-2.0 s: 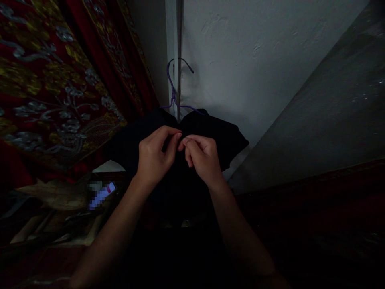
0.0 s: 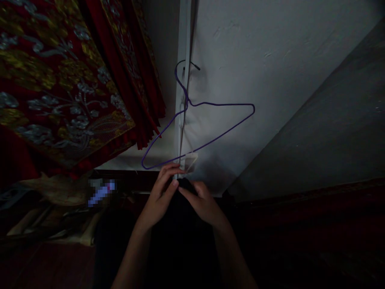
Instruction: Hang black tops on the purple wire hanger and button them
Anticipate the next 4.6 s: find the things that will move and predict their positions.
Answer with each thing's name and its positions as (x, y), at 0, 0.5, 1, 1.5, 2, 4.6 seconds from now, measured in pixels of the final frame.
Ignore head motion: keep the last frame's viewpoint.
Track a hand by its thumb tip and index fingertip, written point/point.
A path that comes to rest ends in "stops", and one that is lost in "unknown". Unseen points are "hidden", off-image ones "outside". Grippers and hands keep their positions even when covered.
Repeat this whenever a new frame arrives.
black short-sleeved top: (180, 225) (190, 209) (179, 211) (178, 198) (180, 190) (180, 174)
purple wire hanger: (191, 120) (191, 120) (191, 120) (191, 120) (190, 122) (180, 121)
left hand: (177, 179)/(185, 177) (179, 201)/(183, 196) (139, 196)/(133, 201) (143, 149)/(146, 141) (144, 144)/(146, 136) (149, 162)/(149, 159)
right hand: (178, 191)/(177, 196) (187, 144)/(185, 138) (204, 155)/(209, 164) (201, 160)/(208, 169) (221, 159)/(234, 129) (228, 136)/(222, 143)

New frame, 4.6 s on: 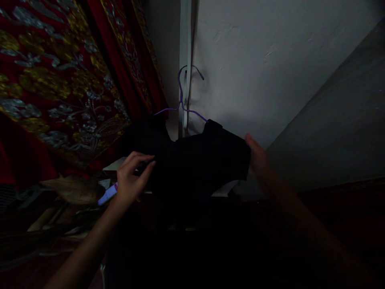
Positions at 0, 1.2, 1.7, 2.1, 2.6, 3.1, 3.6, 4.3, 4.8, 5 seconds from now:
black short-sleeved top: (183, 173) (156, 225) (148, 202) (183, 155) (181, 166) (189, 169) (189, 167) (194, 162) (190, 160) (190, 162)
purple wire hanger: (182, 122) (170, 187) (173, 155) (206, 108) (193, 120) (194, 117) stops
left hand: (154, 162)/(154, 159) (155, 220)/(156, 240) (117, 144)/(148, 156) (129, 156)/(133, 154) (183, 175)/(187, 163) (191, 196)/(196, 200) (188, 196)/(192, 189) (186, 129)/(180, 117) (185, 116)/(180, 102) (194, 121)/(192, 101)
right hand: (230, 135)/(224, 142) (188, 168)/(198, 145) (208, 160)/(209, 141) (231, 136)/(237, 105) (221, 148)/(225, 117) (201, 194)/(202, 184) (190, 204)/(189, 208) (192, 190)/(196, 197) (192, 192)/(197, 199) (195, 175)/(196, 173)

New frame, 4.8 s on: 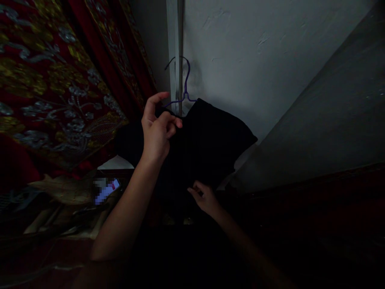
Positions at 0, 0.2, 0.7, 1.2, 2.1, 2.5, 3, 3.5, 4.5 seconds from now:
black short-sleeved top: (183, 157) (181, 158) (182, 164) (180, 165) (180, 165) (187, 155) (211, 186) (163, 202) (170, 237)
left hand: (175, 111)/(169, 96) (184, 116)/(181, 95) (182, 117)/(170, 90) (186, 117)/(174, 96) (177, 118)/(161, 98) (184, 161)/(172, 137) (186, 126)/(166, 102) (130, 166)/(130, 159) (167, 187)/(166, 185)
right hand: (188, 188)/(193, 194) (190, 171)/(190, 169) (183, 119)/(184, 124) (186, 101)/(187, 109) (174, 105)/(179, 115) (239, 84)/(238, 104) (286, 168)/(283, 177) (186, 182)/(190, 173) (167, 203)/(168, 185)

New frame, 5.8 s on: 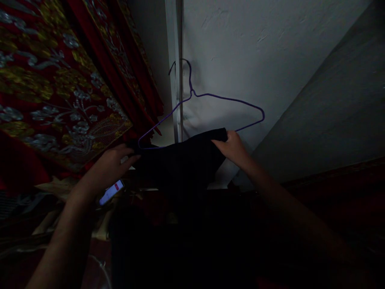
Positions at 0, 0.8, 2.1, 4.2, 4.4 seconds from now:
black short-sleeved top: (182, 181) (185, 178) (185, 160) (177, 157) (182, 171)
purple wire hanger: (196, 112) (196, 112) (181, 112) (175, 91) (179, 114)
left hand: (141, 157)/(137, 163) (150, 137)/(149, 136) (148, 117)/(145, 116) unknown
right hand: (210, 140)/(214, 144) (206, 146)/(208, 149) (259, 116)/(237, 126) (252, 94)/(243, 107) (246, 116)/(240, 124)

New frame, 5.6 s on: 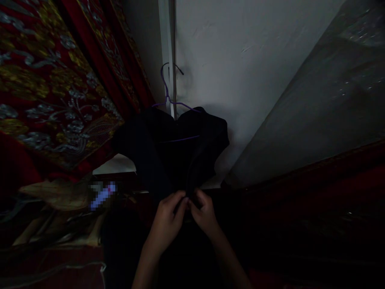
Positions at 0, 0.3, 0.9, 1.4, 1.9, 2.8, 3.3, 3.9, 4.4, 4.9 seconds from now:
black short-sleeved top: (176, 165) (177, 164) (179, 161) (179, 158) (178, 159) (190, 166) (177, 173) (156, 222) (173, 232) (182, 204)
left hand: (187, 199)/(191, 201) (182, 199)/(179, 191) (183, 172)/(167, 169) (186, 127)/(169, 126) (182, 136)/(170, 118) (183, 136)/(172, 125) (143, 130)/(142, 127) (132, 183)/(134, 181) (161, 182)/(178, 180) (155, 188)/(151, 191)
right hand: (187, 199)/(186, 199) (187, 200)/(186, 204) (184, 196)/(184, 202) (191, 178)/(191, 177) (181, 133)/(181, 139) (236, 155)/(236, 157) (209, 163)/(207, 167) (160, 194)/(159, 187) (160, 203)/(158, 197) (191, 159)/(189, 163)

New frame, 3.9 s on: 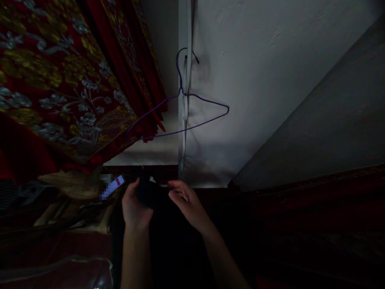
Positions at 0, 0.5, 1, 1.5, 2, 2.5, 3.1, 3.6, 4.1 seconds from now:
black short-sleeved top: (165, 221) (184, 234) (192, 204) (178, 178) (183, 180) (187, 167) (181, 162) (200, 163) (184, 156)
purple wire hanger: (180, 110) (180, 110) (180, 110) (180, 110) (180, 110) (190, 106) (185, 109) (186, 106) (181, 106)
left hand: (142, 178)/(143, 177) (172, 180)/(189, 179) (163, 185)/(160, 187) (138, 162)/(141, 165) (144, 131)/(149, 128) (156, 119)/(161, 112) (145, 111)/(151, 107) (151, 111)/(153, 107) (141, 112)/(144, 113)
right hand: (169, 192)/(168, 184) (171, 203)/(168, 195) (204, 157)/(202, 162) (205, 139)/(201, 138) (207, 143)/(202, 144) (227, 121)/(242, 100) (223, 123)/(227, 119) unknown

